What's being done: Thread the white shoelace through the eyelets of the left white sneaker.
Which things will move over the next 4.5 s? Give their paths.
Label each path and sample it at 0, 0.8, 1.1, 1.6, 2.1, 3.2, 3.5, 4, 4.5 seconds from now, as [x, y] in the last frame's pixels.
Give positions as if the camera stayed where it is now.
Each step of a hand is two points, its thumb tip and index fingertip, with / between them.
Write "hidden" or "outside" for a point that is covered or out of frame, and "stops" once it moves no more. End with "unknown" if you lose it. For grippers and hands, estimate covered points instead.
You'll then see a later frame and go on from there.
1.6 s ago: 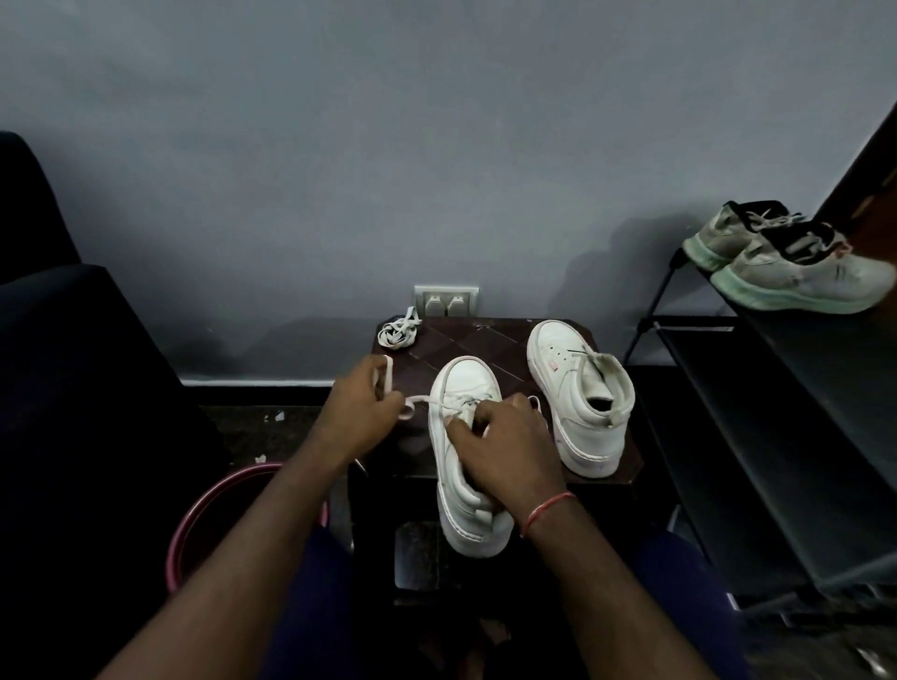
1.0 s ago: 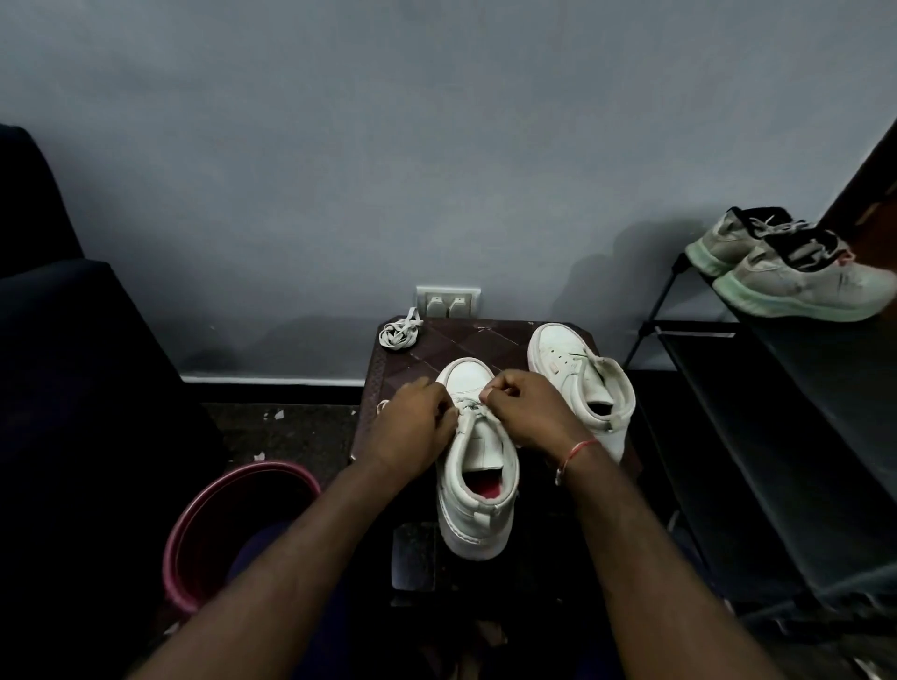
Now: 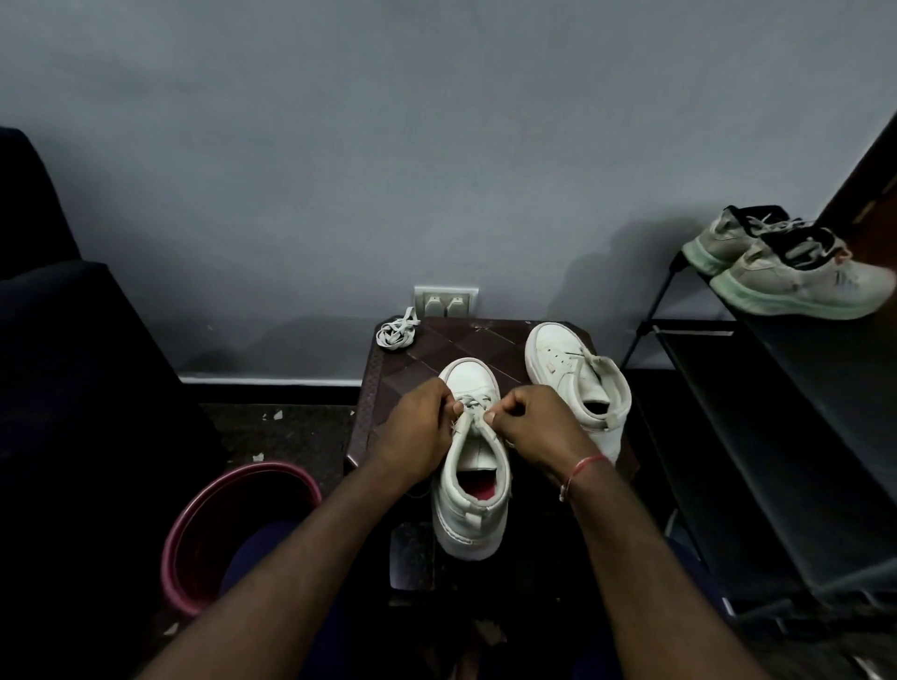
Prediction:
white shoelace: [472, 407] [466, 404] [469, 402] [467, 399] [463, 397] [439, 404] [426, 396] [432, 407] [432, 405]
left hand: [456, 399]/[449, 407] [454, 403]/[446, 414] [450, 390]/[440, 396] [455, 400]/[451, 407] [443, 385]/[435, 389] [470, 361]/[477, 347] [375, 324]/[384, 332] [450, 355]/[453, 362] [420, 350]/[421, 365]
right hand: [485, 410]/[488, 420] [475, 400]/[481, 409] [488, 395]/[490, 405] [475, 399]/[475, 406] [484, 389]/[485, 401] [461, 345]/[460, 338] [474, 351]/[467, 349] [443, 371]/[442, 346] [443, 358]/[451, 352]

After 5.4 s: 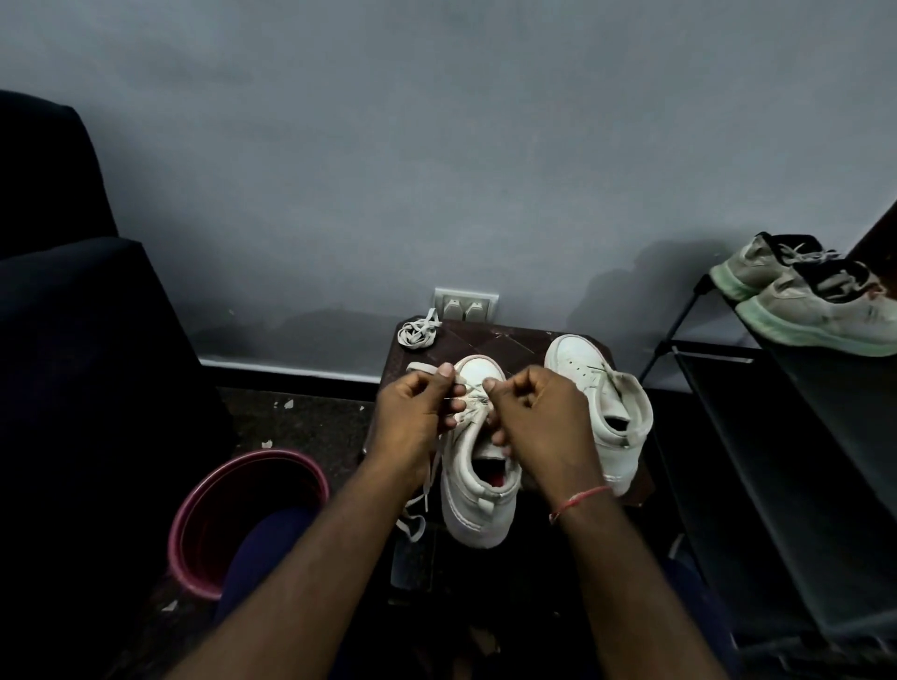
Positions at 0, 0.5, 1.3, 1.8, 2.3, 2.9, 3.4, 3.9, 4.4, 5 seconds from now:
white high-top sneaker: [479, 449] [478, 445] [482, 424] [476, 424] [463, 435] [463, 442] [468, 440] [473, 439] [478, 444] [480, 444]
left hand: [451, 367]/[458, 382] [464, 413]/[458, 393] [480, 402]/[476, 387] [468, 413]/[470, 397] [459, 411]/[451, 401] [467, 398]/[456, 392] [461, 394]/[447, 392] [476, 414]/[463, 408] [480, 407]/[460, 372] [477, 407]/[477, 391]
right hand: [479, 377]/[496, 394] [477, 431]/[483, 383] [503, 447]/[514, 417] [495, 456]/[500, 428] [466, 424]/[455, 408] [474, 404]/[473, 395] [475, 406]/[471, 407] [518, 362]/[511, 361] [489, 406]/[484, 402] [486, 359]/[476, 371]

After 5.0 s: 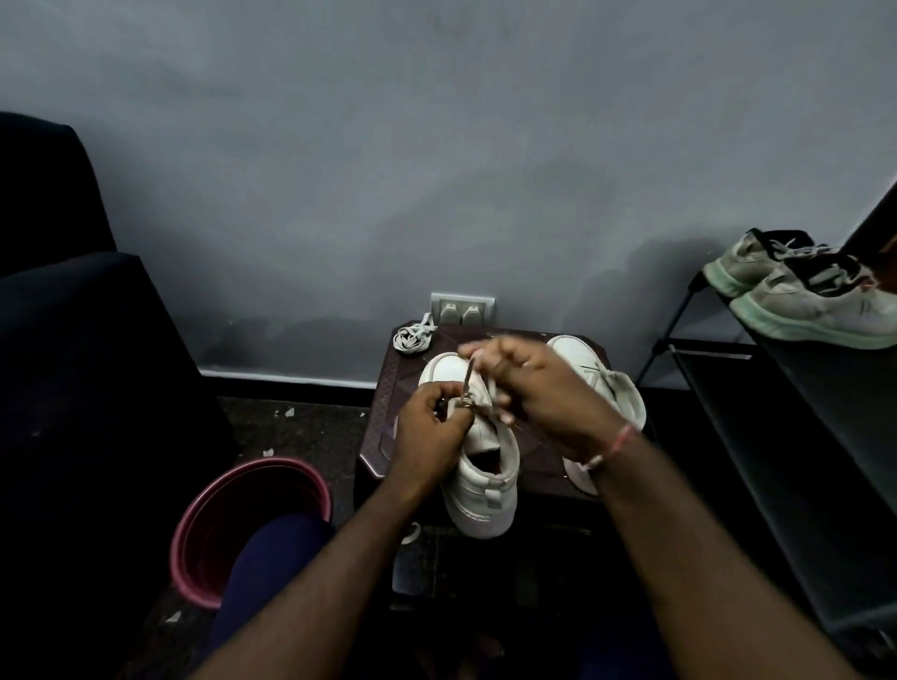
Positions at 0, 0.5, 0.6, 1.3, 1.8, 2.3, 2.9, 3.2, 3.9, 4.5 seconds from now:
white shoelace: [468, 393] [459, 400] [459, 398] [452, 398] [449, 410] [454, 419] [493, 399] [493, 400] [490, 397] [499, 405]
left hand: [470, 408]/[470, 393] [470, 412]/[462, 376] [471, 411]/[466, 379] [480, 361]/[481, 337] [439, 371]/[438, 333] [457, 380]/[459, 387] [496, 400]/[491, 401] [492, 403]/[492, 405] [492, 402]/[488, 401] [486, 407]/[493, 391]
right hand: [476, 361]/[466, 373] [473, 408]/[473, 404] [470, 400]/[467, 397] [465, 329]/[481, 376] [483, 362]/[492, 334] [480, 419]/[487, 402] [503, 412]/[498, 403] [498, 408]/[497, 399] [501, 395]/[495, 402] [510, 413]/[506, 423]

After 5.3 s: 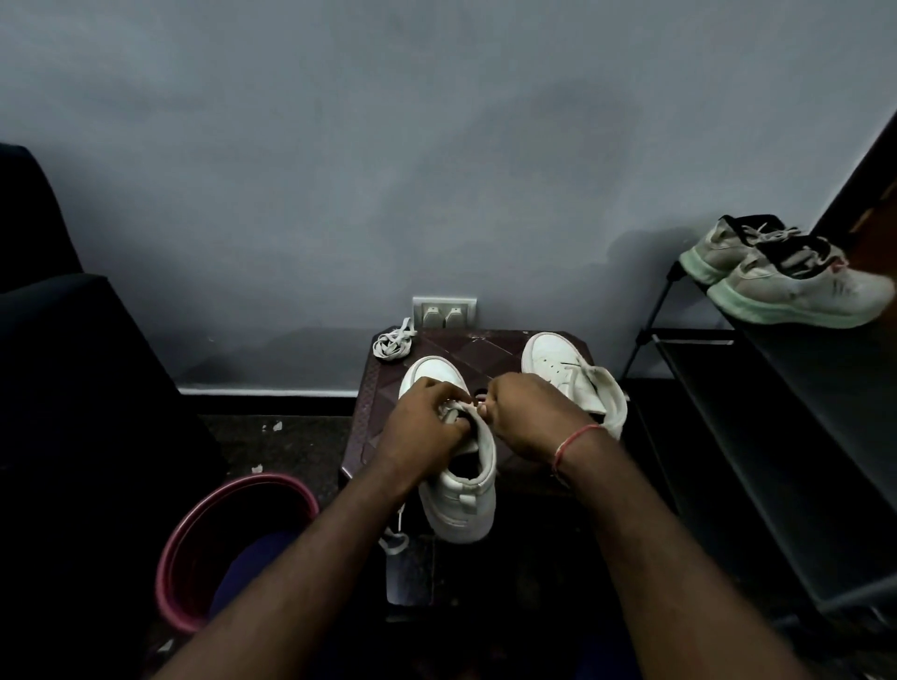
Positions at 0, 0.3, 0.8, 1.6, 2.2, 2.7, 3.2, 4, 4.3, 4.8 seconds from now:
white shoelace: [472, 407] [488, 396] [469, 403] [479, 399] [451, 405] [421, 417] [483, 419] [446, 370] [469, 385] [459, 406]
left hand: [471, 421]/[471, 401] [469, 426]/[468, 404] [467, 414]/[466, 401] [462, 401]/[461, 389] [421, 423]/[417, 429] [423, 375]/[432, 366] [472, 391]/[462, 411] [411, 340]/[414, 345] [439, 381]/[417, 341] [446, 427]/[449, 400]
right hand: [482, 401]/[492, 410] [519, 316]/[505, 328] [472, 397]/[485, 414] [501, 370]/[503, 384] [493, 407]/[504, 423] [423, 396]/[434, 363] [471, 338]/[467, 332] [480, 371]/[469, 371] [507, 336]/[497, 337] [461, 387]/[477, 371]

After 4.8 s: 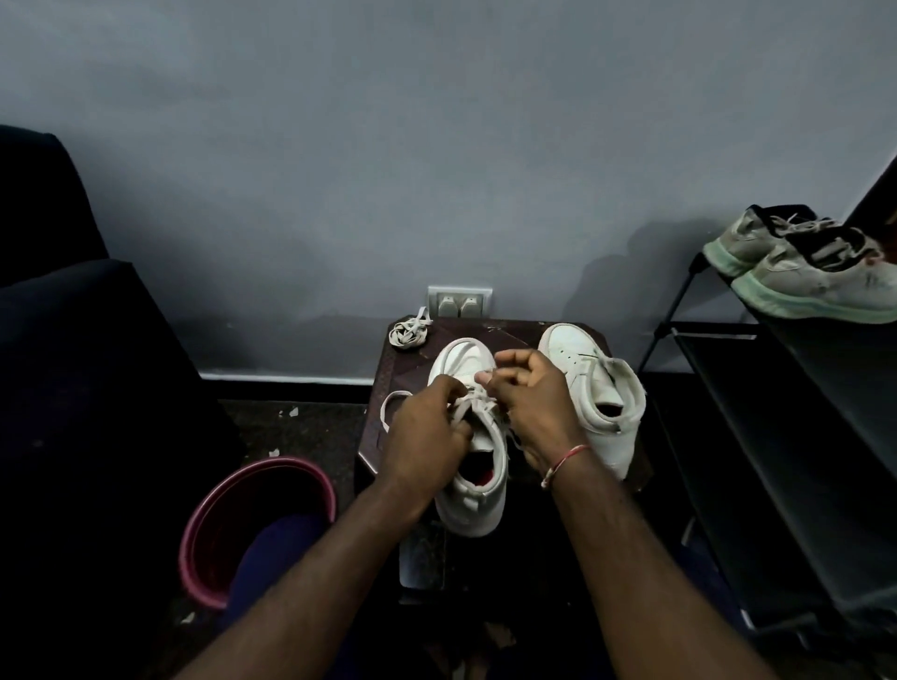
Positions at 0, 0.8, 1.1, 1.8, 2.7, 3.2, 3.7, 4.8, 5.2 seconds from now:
white shoelace: [475, 395] [477, 392] [477, 388] [482, 387] [470, 385] [468, 388] [468, 392] [452, 393] [456, 392]
left hand: [462, 415]/[466, 389] [460, 430]/[472, 419] [462, 412]/[459, 406] [476, 407]/[475, 404] [469, 400]/[460, 404] [463, 389]/[460, 395] [463, 388]/[459, 398] [451, 398]/[462, 406] [452, 394]/[462, 397]
right hand: [478, 376]/[494, 360] [489, 401]/[506, 365] [491, 408]/[494, 378] [479, 419]/[477, 376] [482, 400]/[473, 392] [474, 390]/[479, 396] [475, 422]/[474, 401] [466, 387]/[464, 369] [462, 388]/[464, 377]

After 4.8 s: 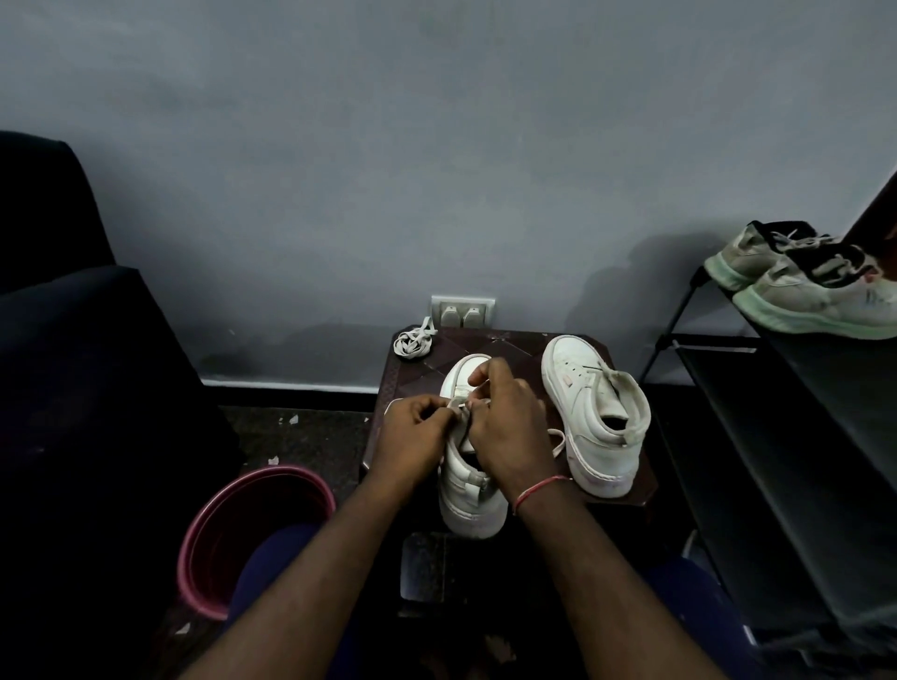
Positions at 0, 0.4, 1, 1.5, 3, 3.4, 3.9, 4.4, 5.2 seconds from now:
white shoelace: [458, 405] [462, 403] [451, 396] [445, 407] [477, 402] [453, 397] [475, 406] [469, 406] [457, 379]
left hand: [457, 409]/[468, 418] [458, 406]/[467, 408] [439, 376]/[449, 384] [417, 347]/[422, 352] [455, 397]/[453, 410] [439, 375]/[449, 390] [464, 394]/[451, 413] [454, 424]/[437, 430] [428, 360]/[433, 357]
right hand: [472, 399]/[471, 382] [468, 400]/[471, 389] [477, 404]/[472, 399] [454, 416]/[468, 398] [455, 417]/[496, 394] [457, 416]/[494, 411] [462, 411]/[486, 403] [466, 414]/[486, 401] [471, 408]/[494, 394]

